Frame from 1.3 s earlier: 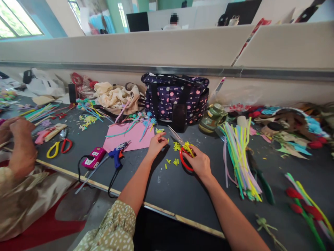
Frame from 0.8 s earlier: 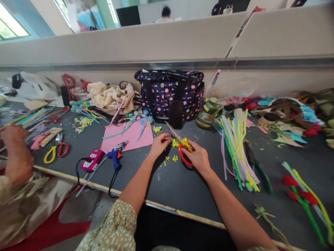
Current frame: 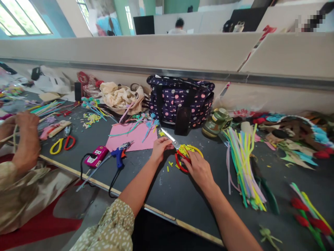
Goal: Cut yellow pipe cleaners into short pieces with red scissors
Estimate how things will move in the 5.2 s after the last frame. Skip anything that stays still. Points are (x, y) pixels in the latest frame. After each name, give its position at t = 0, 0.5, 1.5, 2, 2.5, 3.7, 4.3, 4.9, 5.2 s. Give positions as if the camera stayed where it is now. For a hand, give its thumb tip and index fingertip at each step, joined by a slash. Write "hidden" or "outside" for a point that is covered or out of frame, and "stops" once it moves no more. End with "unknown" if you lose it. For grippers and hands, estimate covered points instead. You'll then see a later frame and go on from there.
red and yellow handled scissors: (180, 150) (179, 151) (179, 152) (175, 158) (181, 150) (179, 142) (188, 151) (211, 145) (208, 145)
short yellow pipe cleaner piece: (172, 143) (171, 142) (174, 144) (155, 134) (161, 135) hidden hidden hidden hidden
left hand: (172, 141)/(170, 142) (173, 140)/(171, 142) (178, 145)/(178, 149) (156, 132)/(158, 138) (161, 136)/(162, 135) (177, 142)/(180, 145) (186, 152)/(189, 154) (174, 171)/(183, 166) (179, 168)/(182, 169)
right hand: (184, 160)/(186, 151) (194, 152)/(192, 148) (195, 154)/(190, 146) (191, 160)/(185, 153) (196, 156)/(191, 149) (191, 157)/(192, 146) (190, 163)/(198, 146) (208, 155)/(209, 149) (206, 155)/(207, 149)

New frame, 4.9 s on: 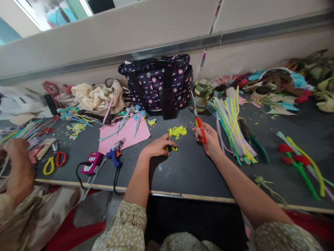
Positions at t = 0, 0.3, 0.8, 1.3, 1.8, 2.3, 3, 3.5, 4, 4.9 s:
red and yellow handled scissors: (198, 120) (195, 121) (190, 123) (190, 123) (195, 121) (196, 120) (196, 119) (196, 120) (193, 123) (183, 134)
short yellow pipe cleaner piece: hidden hidden hidden hidden hidden hidden hidden hidden (169, 140) (155, 123)
left hand: (170, 155)/(178, 147) (174, 151)/(177, 150) (171, 145)/(173, 141) (167, 145)/(169, 140) (169, 142)/(168, 137) (179, 137)/(178, 130) (169, 146)/(168, 141) (174, 130)/(177, 129) (169, 140)/(169, 139) (157, 125)/(156, 125)
right hand: (197, 130)/(198, 124) (195, 130)/(196, 125) (193, 132)/(193, 126) (193, 132)/(193, 126) (196, 129)/(195, 125) (198, 128)/(197, 124) (197, 130)/(196, 125) (197, 130)/(196, 126) (196, 132)/(193, 129) (186, 144)/(187, 133)

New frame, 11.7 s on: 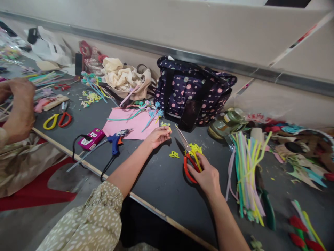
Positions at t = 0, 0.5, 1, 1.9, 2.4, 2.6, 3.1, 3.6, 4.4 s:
red and yellow handled scissors: (189, 153) (186, 154) (192, 152) (200, 151) (199, 151) (199, 151) (197, 152) (193, 154) (186, 154)
short yellow pipe cleaner piece: hidden hidden hidden hidden (175, 152) (175, 151) (179, 144) (178, 144) (170, 128)
left hand: (171, 132)/(169, 130) (172, 130)/(171, 130) (168, 130)/(167, 129) (182, 146)/(185, 143) (175, 150)/(175, 150) (175, 151)/(175, 152) (176, 144)/(176, 145) (177, 143)/(176, 142) (171, 130)/(169, 128)
right hand: (189, 165)/(196, 154) (187, 163)/(194, 154) (191, 160)/(198, 153) (202, 157)/(204, 153) (201, 158)/(202, 153) (201, 158)/(202, 153) (198, 158)/(200, 154) (195, 160)/(197, 154) (187, 164)/(192, 155)

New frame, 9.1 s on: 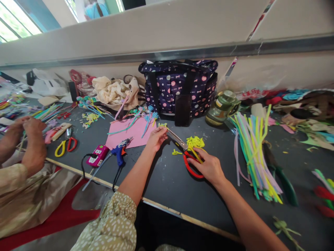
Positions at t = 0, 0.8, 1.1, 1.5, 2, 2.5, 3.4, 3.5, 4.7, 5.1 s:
red and yellow handled scissors: (187, 149) (188, 149) (187, 150) (188, 150) (188, 150) (188, 149) (191, 147) (192, 146) (200, 143) (201, 143)
left hand: (167, 129)/(165, 129) (167, 130)/(165, 129) (168, 131)/(166, 130) (169, 132)/(166, 131) (170, 132)/(168, 132) (169, 132)/(167, 131) (168, 132)/(167, 132) (165, 130)/(164, 130) (168, 130)/(165, 129) (181, 140)/(182, 139)
right hand: (190, 158)/(193, 149) (187, 164)/(193, 148) (189, 163)/(193, 148) (190, 161)/(193, 149) (190, 159)/(193, 148) (191, 158)/(193, 148) (192, 155)/(197, 146) (194, 154)/(198, 145) (202, 149)/(203, 145) (202, 148)/(203, 145)

